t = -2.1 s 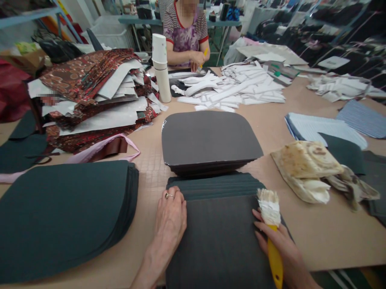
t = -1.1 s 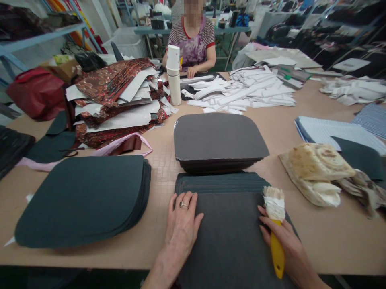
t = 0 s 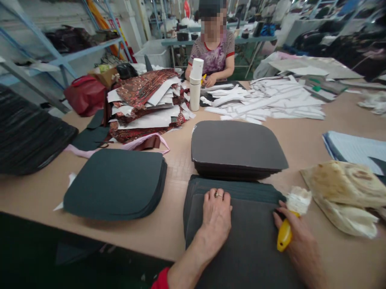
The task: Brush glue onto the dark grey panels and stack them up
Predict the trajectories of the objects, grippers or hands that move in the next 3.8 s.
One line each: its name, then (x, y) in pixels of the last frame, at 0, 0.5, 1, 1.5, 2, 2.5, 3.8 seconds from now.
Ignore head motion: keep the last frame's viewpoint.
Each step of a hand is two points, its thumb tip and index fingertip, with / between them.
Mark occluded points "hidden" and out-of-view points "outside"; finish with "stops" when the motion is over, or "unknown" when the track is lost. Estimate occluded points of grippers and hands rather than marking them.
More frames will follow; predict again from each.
yellow-handled glue brush: (292, 218) (290, 218) (277, 220) (295, 237) (325, 244) (339, 242) (328, 223)
dark grey rounded panel: (244, 245) (238, 247) (241, 239) (232, 239) (254, 232) (284, 232) (286, 232)
left hand: (228, 206)/(228, 199) (199, 207)/(200, 196) (228, 223)/(221, 200) (200, 191)/(196, 179) (279, 196)/(280, 195) (289, 193)/(289, 196) (293, 199)/(296, 202)
right hand: (272, 219)/(274, 210) (271, 219)/(274, 210) (259, 222)/(262, 213) (278, 231)/(279, 223) (302, 233)/(307, 229) (317, 231)/(323, 225) (311, 215)/(314, 208)

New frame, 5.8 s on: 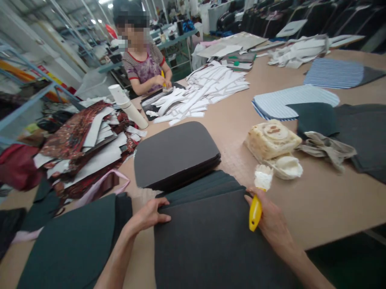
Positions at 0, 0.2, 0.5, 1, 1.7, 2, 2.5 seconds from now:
yellow-handled glue brush: (259, 196) (259, 200) (259, 200) (258, 201) (248, 198) (248, 194) (251, 198)
dark grey rounded panel: (214, 249) (208, 257) (205, 256) (201, 261) (199, 259) (199, 259) (207, 262)
left hand: (172, 218)/(172, 209) (159, 230)/(156, 224) (153, 233)/(153, 241) (154, 238)/(153, 242) (151, 231)/(150, 233) (151, 236)/(143, 222) (170, 241)/(165, 222)
right hand: (246, 199)/(245, 192) (243, 205)/(247, 195) (241, 206)/(249, 196) (240, 208)/(249, 196) (234, 208)/(239, 193) (233, 204)/(238, 191) (237, 207)/(240, 193)

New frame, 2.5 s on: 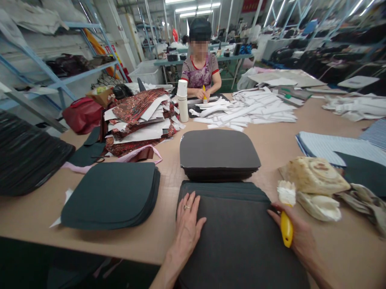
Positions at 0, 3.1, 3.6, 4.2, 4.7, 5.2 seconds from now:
yellow-handled glue brush: (286, 212) hidden hidden (185, 216) (127, 189) (181, 186)
dark grey rounded panel: (234, 243) (208, 232) stops
dark green rounded panel: (110, 193) (110, 193) (110, 198) (105, 201) (98, 203) (156, 212)
left hand: (199, 216)/(200, 198) (143, 213)/(136, 198) (121, 209)/(125, 211) (121, 209)/(122, 215) (113, 215)/(122, 212) (117, 233)/(128, 221)

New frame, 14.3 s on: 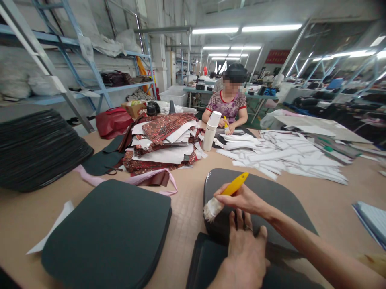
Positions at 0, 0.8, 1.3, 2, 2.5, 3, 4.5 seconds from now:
yellow-handled glue brush: (224, 194) (230, 153) (260, 157) (257, 156) (288, 160) (348, 185) outside
left hand: (276, 269)/(264, 228) (275, 267)/(264, 225) (267, 264)/(262, 224) (267, 258)/(261, 223) (254, 250)/(259, 222) (250, 241)/(262, 222) (221, 204)/(230, 190)
right hand: (217, 196)/(216, 197) (225, 154)/(223, 153) (256, 160)/(252, 160) (251, 159)/(248, 158) (285, 162)/(277, 162) (334, 179)/(326, 182) outside/(371, 271)

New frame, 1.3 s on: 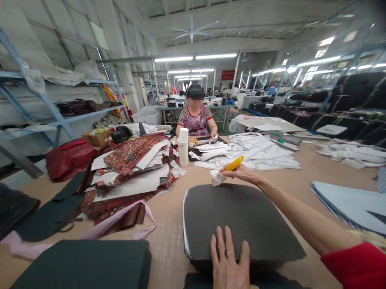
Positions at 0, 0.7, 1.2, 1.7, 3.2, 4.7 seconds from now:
yellow-handled glue brush: (227, 169) (224, 168) (250, 166) (298, 179) outside outside
left hand: outside/(246, 243) (259, 286)/(245, 242) (247, 280)/(243, 241) (239, 271)/(245, 241) (196, 239)/(204, 217) (224, 254)/(228, 226)
right hand: (224, 173)/(222, 173) (220, 173)/(218, 172) (247, 169)/(243, 169) (287, 177)/(283, 180) outside/(337, 274) (374, 268)/(371, 278)

